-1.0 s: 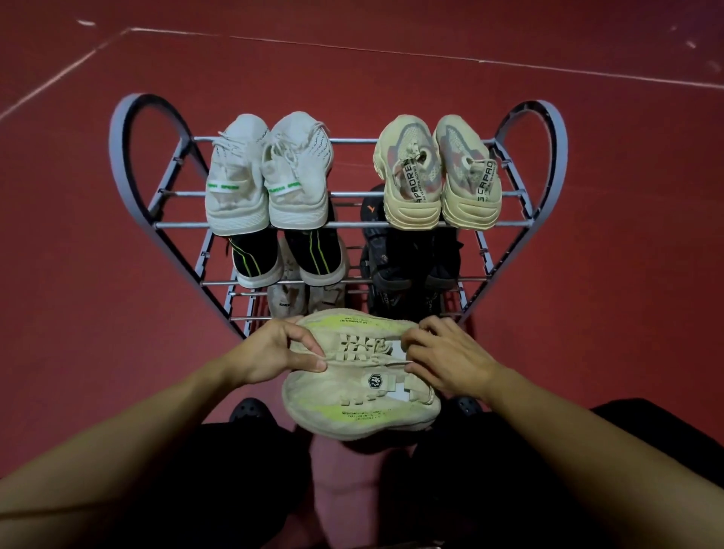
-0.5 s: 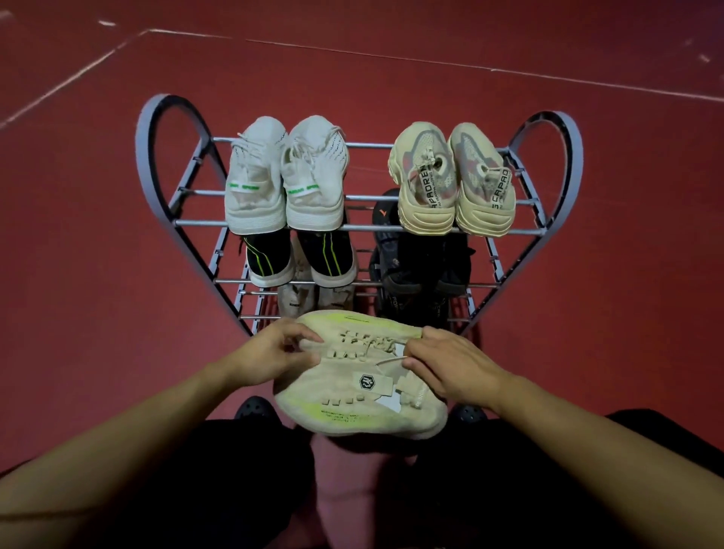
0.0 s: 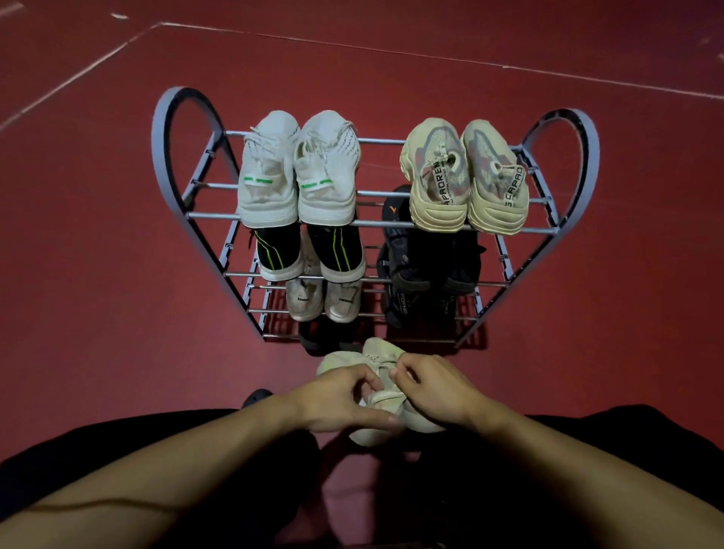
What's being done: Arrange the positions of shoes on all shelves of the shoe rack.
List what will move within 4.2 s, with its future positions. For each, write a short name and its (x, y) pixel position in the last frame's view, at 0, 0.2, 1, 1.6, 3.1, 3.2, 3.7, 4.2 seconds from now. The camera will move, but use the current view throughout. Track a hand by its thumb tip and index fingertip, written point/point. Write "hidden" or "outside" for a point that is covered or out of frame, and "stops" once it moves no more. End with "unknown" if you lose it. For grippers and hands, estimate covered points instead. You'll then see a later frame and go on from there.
beige sneaker with lime accents: (362, 398) (364, 418) (358, 414) (364, 382) (399, 342) (398, 342) (394, 346) hidden
beige sneaker with lime accents: (395, 378) (405, 409) (419, 412) (417, 385) (429, 340) (428, 341) (428, 344) hidden
left hand: (399, 421)/(383, 393) (394, 429)/(373, 412) (368, 419)/(352, 400) (372, 413)/(364, 383) (407, 347)/(397, 332) (405, 347)/(394, 336) (398, 351)/(395, 367) (398, 346)/(405, 347)
right hand: (392, 369)/(406, 383) (382, 374)/(404, 395) (424, 411)/(438, 410) (414, 408)/(427, 385) (426, 353)/(428, 335) (427, 353)/(428, 339) (423, 351)/(425, 356) (427, 342)/(426, 343)

